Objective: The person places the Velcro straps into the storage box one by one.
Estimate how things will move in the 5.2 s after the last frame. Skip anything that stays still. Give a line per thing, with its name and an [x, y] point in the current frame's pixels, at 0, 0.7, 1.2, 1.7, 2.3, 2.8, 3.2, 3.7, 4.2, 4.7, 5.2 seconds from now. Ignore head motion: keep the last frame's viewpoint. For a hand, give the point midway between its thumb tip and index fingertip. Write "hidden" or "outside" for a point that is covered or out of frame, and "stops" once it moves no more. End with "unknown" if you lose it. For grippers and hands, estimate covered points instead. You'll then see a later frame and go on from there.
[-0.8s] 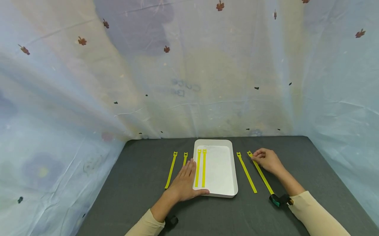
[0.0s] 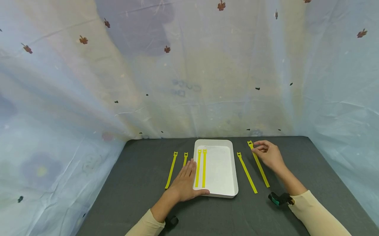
yellow Velcro strap: [259, 165] [253, 156] [243, 155] [231, 157] [219, 161] [213, 164] [213, 166] [212, 166] [211, 168] stops
right hand: [252, 148] [248, 141] [241, 138] [231, 141] [219, 147] [212, 149] [211, 150] [210, 152] [209, 154] stops

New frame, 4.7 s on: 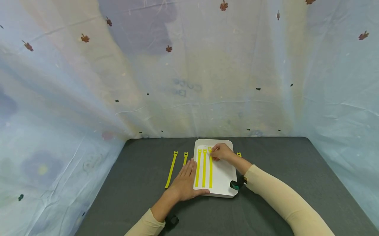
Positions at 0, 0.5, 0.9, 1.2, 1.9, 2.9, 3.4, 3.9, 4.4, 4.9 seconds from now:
right hand: [209, 154] [209, 156] [209, 156] [209, 156] [210, 154] [218, 149] [226, 149] [232, 148] [237, 148] [240, 152]

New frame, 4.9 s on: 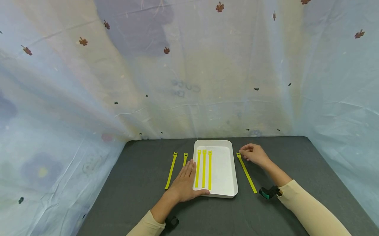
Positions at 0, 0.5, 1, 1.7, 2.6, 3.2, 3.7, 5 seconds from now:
yellow Velcro strap: [247, 173] [247, 173] [247, 173] [247, 173] [248, 172] [249, 171] [248, 171] [248, 163]
right hand: [239, 152] [239, 155] [240, 157] [239, 159] [239, 160] [238, 161] [240, 160] [238, 148]

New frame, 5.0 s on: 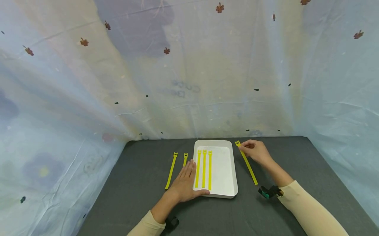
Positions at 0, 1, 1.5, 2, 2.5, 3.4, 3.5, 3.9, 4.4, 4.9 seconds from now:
yellow Velcro strap: [248, 163] [237, 155] [229, 158] [223, 162] [218, 166] [217, 169] stops
right hand: [238, 148] [234, 141] [227, 142] [219, 147] [214, 150] [213, 155] stops

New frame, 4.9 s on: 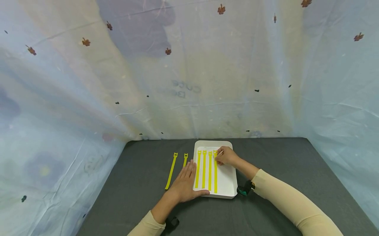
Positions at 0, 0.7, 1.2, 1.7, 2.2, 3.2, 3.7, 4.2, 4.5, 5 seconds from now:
right hand: [214, 158] [214, 156] [214, 154] [220, 153] [225, 160] [225, 178] [224, 180] unknown

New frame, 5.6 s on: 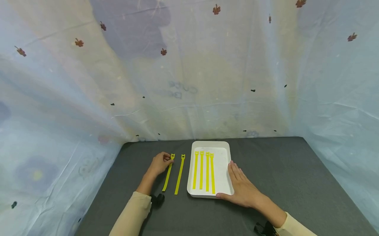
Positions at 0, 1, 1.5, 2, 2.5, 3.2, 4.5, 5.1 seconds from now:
yellow Velcro strap: [169, 172] [168, 172] [167, 174] [167, 173] [168, 172] [174, 168] [197, 169] [212, 169]
left hand: [169, 160] [169, 160] [168, 162] [168, 161] [170, 158] [170, 152] [188, 144] [204, 148]

